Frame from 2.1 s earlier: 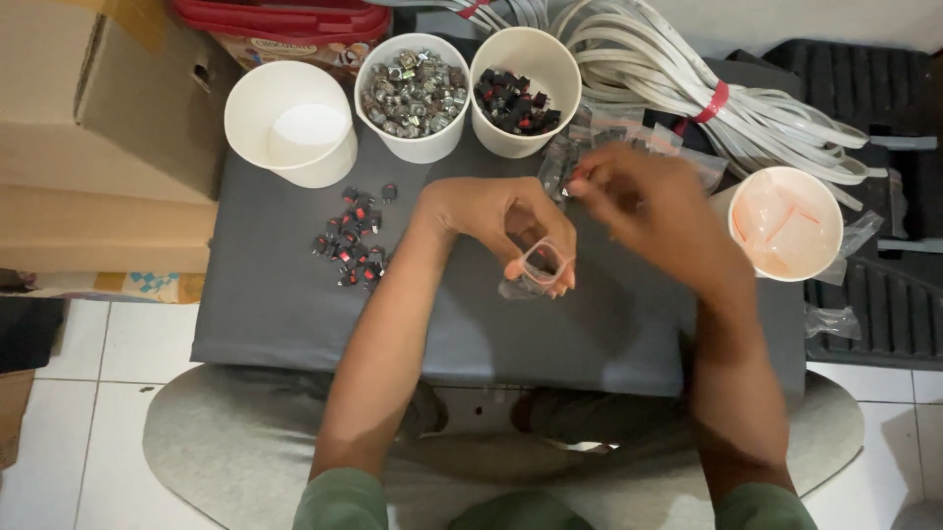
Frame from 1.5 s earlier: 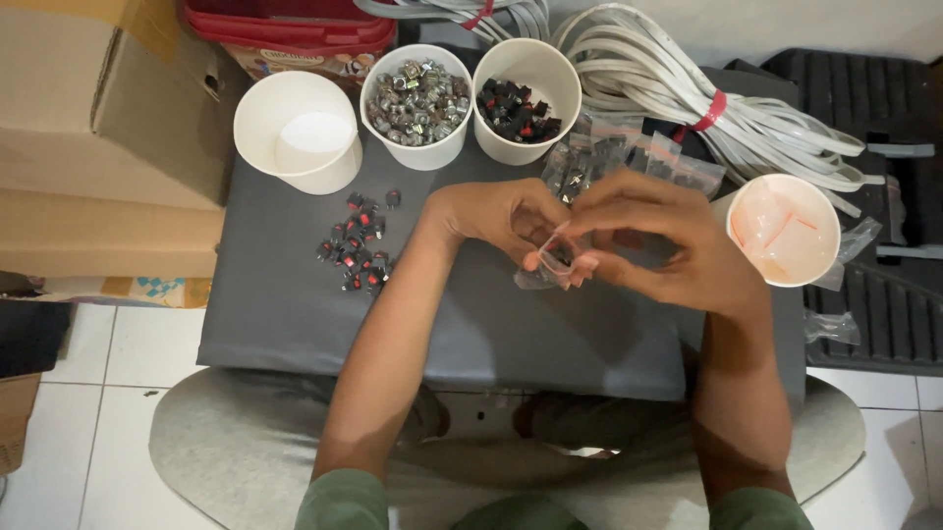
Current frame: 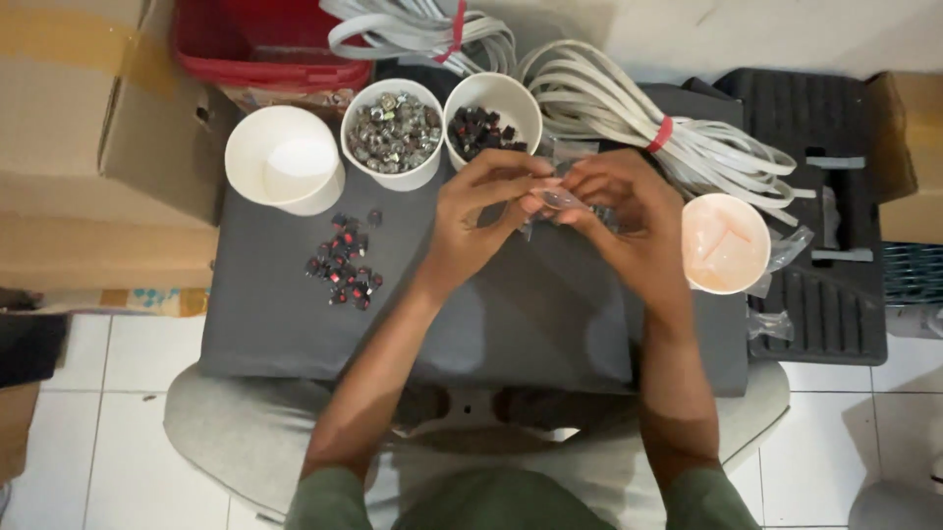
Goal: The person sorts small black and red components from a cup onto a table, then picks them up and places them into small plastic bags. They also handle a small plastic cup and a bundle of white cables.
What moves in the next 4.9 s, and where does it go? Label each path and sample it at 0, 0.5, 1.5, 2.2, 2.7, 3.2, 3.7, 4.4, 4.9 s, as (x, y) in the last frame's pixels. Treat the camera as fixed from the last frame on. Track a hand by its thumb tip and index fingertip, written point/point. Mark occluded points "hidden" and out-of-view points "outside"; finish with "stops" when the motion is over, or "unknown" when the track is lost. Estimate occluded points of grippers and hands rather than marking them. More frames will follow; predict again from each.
small clear zip bag of components: (553, 203) (536, 227) (554, 204) (532, 246) (529, 242) (529, 243) (526, 241) (522, 245) (519, 238)
left hand: (544, 200)/(552, 179) (519, 228)/(530, 207) (552, 222)/(538, 191) (547, 257)/(554, 227) (508, 242)/(508, 232) (511, 244)/(516, 235) (502, 244)/(509, 238) (509, 242)/(510, 244) (492, 232)/(500, 237)
right hand: (560, 206)/(577, 170) (538, 233)/(543, 216) (549, 212)/(557, 178) (534, 243)/(534, 227) (537, 243)/(543, 228) (536, 242)/(534, 237) (533, 237)/(533, 234) (521, 244)/(519, 242) (517, 237)/(524, 237)

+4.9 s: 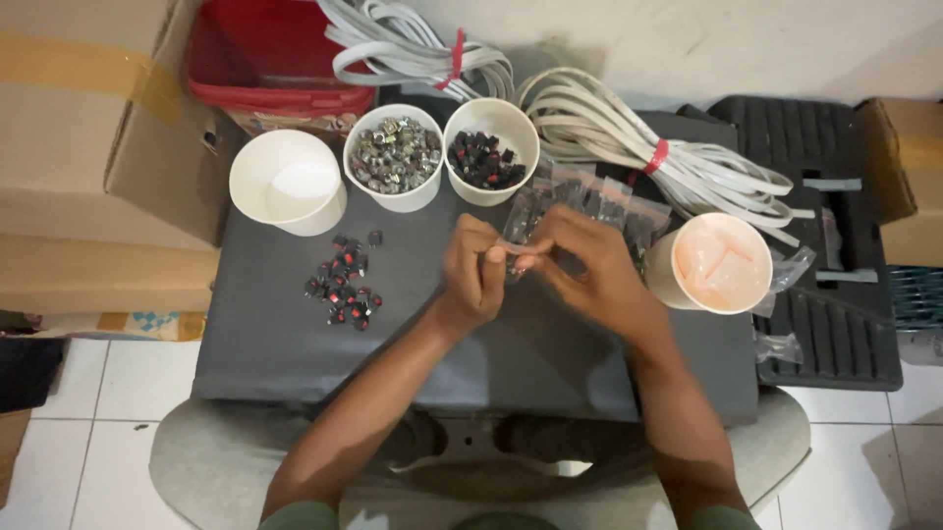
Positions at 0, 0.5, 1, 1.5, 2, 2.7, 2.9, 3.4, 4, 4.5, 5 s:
small clear zip bag of components: (517, 256) (527, 242) (529, 265) (529, 262) (522, 251) (519, 248) (530, 239) (536, 271) (549, 220) (567, 205) (580, 231)
left hand: (491, 250)/(499, 256) (494, 242)/(498, 264) (442, 223)/(490, 258) (528, 277)/(495, 291) (511, 254)/(501, 264) (491, 246)/(510, 252) (518, 284)/(503, 257) (531, 291)/(503, 292) (539, 229)/(526, 227) (547, 228)/(539, 216) (565, 248)/(571, 238)
right hand: (516, 255)/(522, 255) (518, 266)/(509, 226) (525, 257)/(514, 229) (524, 280)/(521, 248) (515, 282)/(518, 245) (522, 263)/(518, 234) (536, 256)/(543, 238) (534, 305)/(515, 268) (571, 240)/(571, 200) (572, 227)/(592, 192) (586, 250)/(615, 222)

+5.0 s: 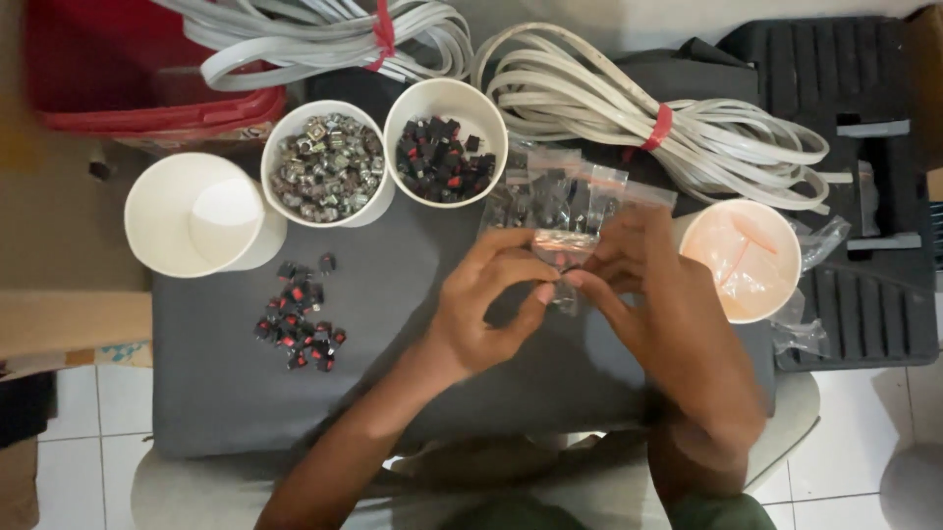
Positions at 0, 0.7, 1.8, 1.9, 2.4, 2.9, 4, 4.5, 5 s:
small clear zip bag of components: (563, 262) (616, 275) (622, 280) (621, 277) (618, 278) hidden (605, 285) stops
small black and red components: hidden hidden hidden hidden hidden hidden hidden (277, 343) (251, 351)
left hand: (544, 290)/(552, 275) (607, 290)/(616, 262) (597, 302)/(625, 272) (595, 307)/(624, 271) (595, 304)/(616, 263) (560, 296)/(565, 275) (257, 344)/(230, 315) (274, 347)/(270, 329) (248, 355)/(229, 331)
right hand: (572, 282)/(607, 242) (603, 343)/(630, 272) (588, 351)/(604, 299) (588, 341)/(608, 297) (597, 333)/(604, 304) (571, 295)/(574, 286) (296, 319)/(271, 303) (302, 327)/(292, 321) (284, 337)/(274, 327)

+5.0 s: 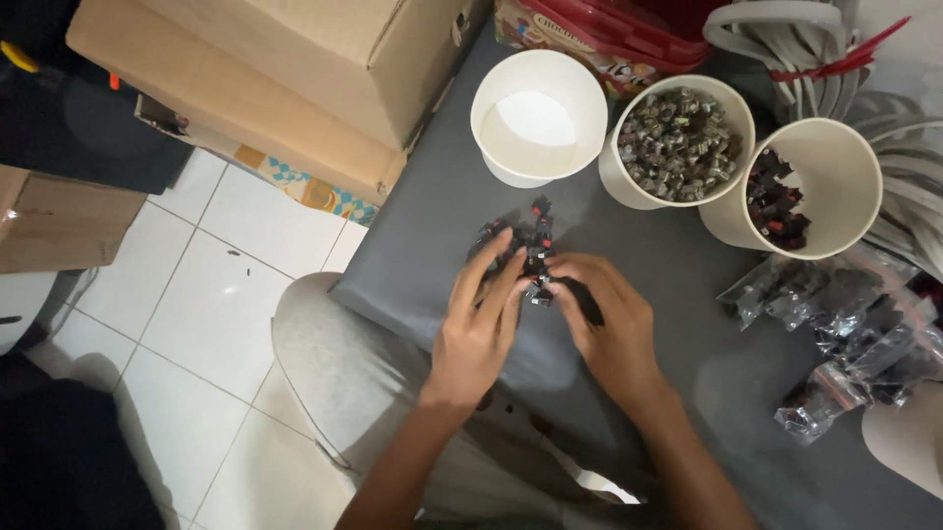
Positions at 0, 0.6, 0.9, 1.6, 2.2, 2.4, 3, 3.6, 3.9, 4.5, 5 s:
small black and red components: (536, 280) (538, 280) (558, 296) (639, 339) (707, 375) (705, 376) (715, 379) (702, 373) stops
left hand: (520, 279)/(525, 249) (542, 291)/(542, 262) (559, 306)/(564, 289) (741, 394)/(754, 387) (725, 390)/(758, 379) (725, 389)/(758, 380) (738, 402)/(769, 378) (737, 395)/(771, 380) (719, 386)/(751, 371) (525, 317)/(522, 286) (517, 301)/(519, 289)
right hand: (550, 280)/(551, 267) (545, 280)/(541, 268) (568, 305)/(564, 296) (733, 391)/(744, 387) (736, 395)/(737, 383) (732, 396)/(734, 386) (738, 395)/(736, 390) (732, 395)/(726, 391) (742, 389)/(743, 379) (529, 306)/(527, 282) (535, 307)/(539, 273)

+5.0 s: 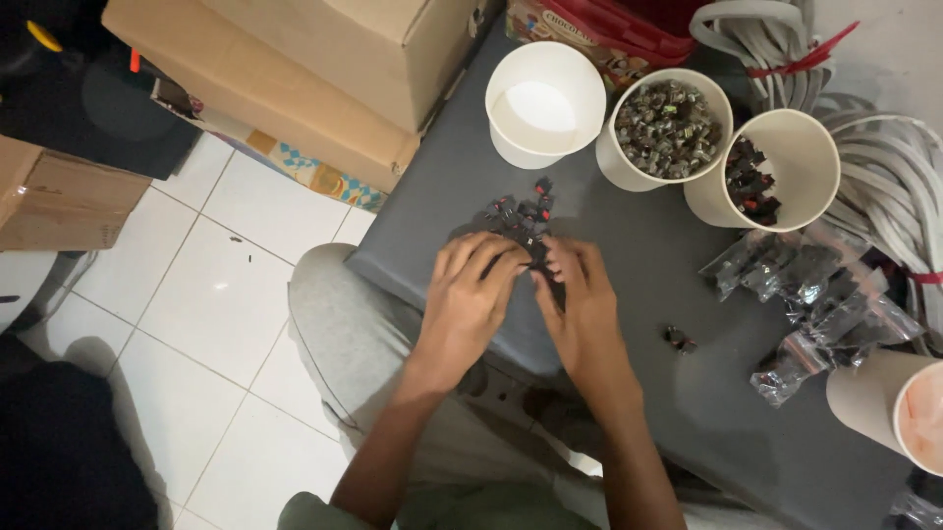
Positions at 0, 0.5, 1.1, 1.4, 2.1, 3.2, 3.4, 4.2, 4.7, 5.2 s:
small black and red components: (536, 262) (545, 258) (675, 315) (717, 346) hidden hidden hidden hidden hidden hidden
small black and red components: hidden hidden hidden hidden hidden hidden (502, 240) (522, 244) (711, 328) (723, 349)
left hand: (523, 264)/(525, 254) (530, 265)/(537, 249) (660, 323)/(676, 306) (702, 341)/(724, 332) (692, 351)/(718, 337) (499, 247)/(501, 225) (496, 241)/(499, 222) (511, 247)/(522, 227) (688, 314)/(722, 302) (693, 343)/(736, 332)
right hand: (537, 273)/(542, 241) (544, 260)/(553, 252) (686, 325)/(688, 320) (723, 355)/(725, 349) (688, 354)/(713, 336) (507, 248)/(510, 221) (512, 255)/(511, 228) (542, 252)/(527, 238) (700, 327)/(713, 315) (721, 362)/(734, 339)

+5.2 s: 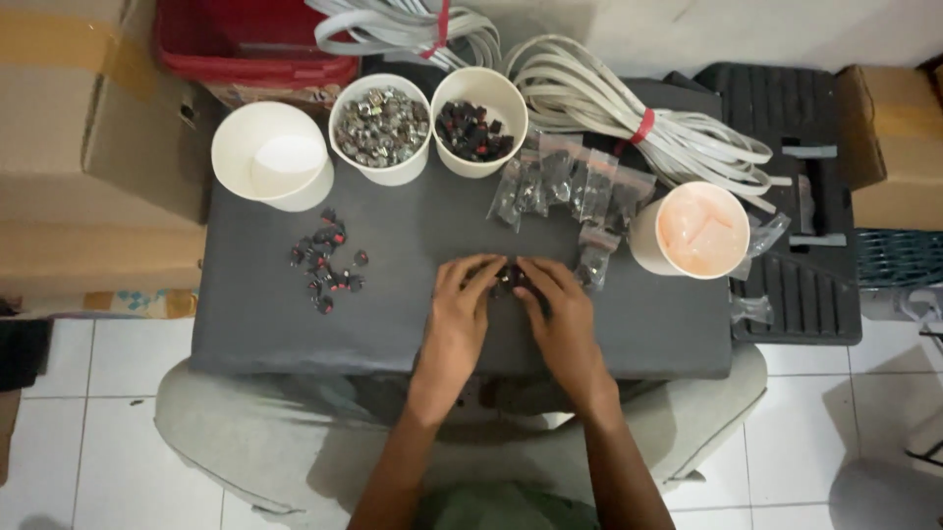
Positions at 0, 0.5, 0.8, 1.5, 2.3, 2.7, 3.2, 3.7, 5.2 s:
small black and red components: hidden hidden hidden hidden (304, 280) (307, 274) (329, 267) (493, 273) hidden
left hand: (486, 283)/(504, 258) (489, 294)/(497, 260) (487, 292)/(494, 262) (445, 272)/(449, 250) (280, 294)/(283, 274) (280, 284)/(286, 264) (310, 283)/(314, 265) (486, 293)/(485, 270) (591, 250)/(601, 227)
right hand: (518, 285)/(518, 263) (499, 296)/(503, 264) (501, 299)/(502, 271) (465, 275)/(461, 257) (311, 291)/(310, 270) (316, 281)/(311, 260) (343, 275)/(343, 258) (496, 280)/(498, 267) (592, 252)/(596, 247)

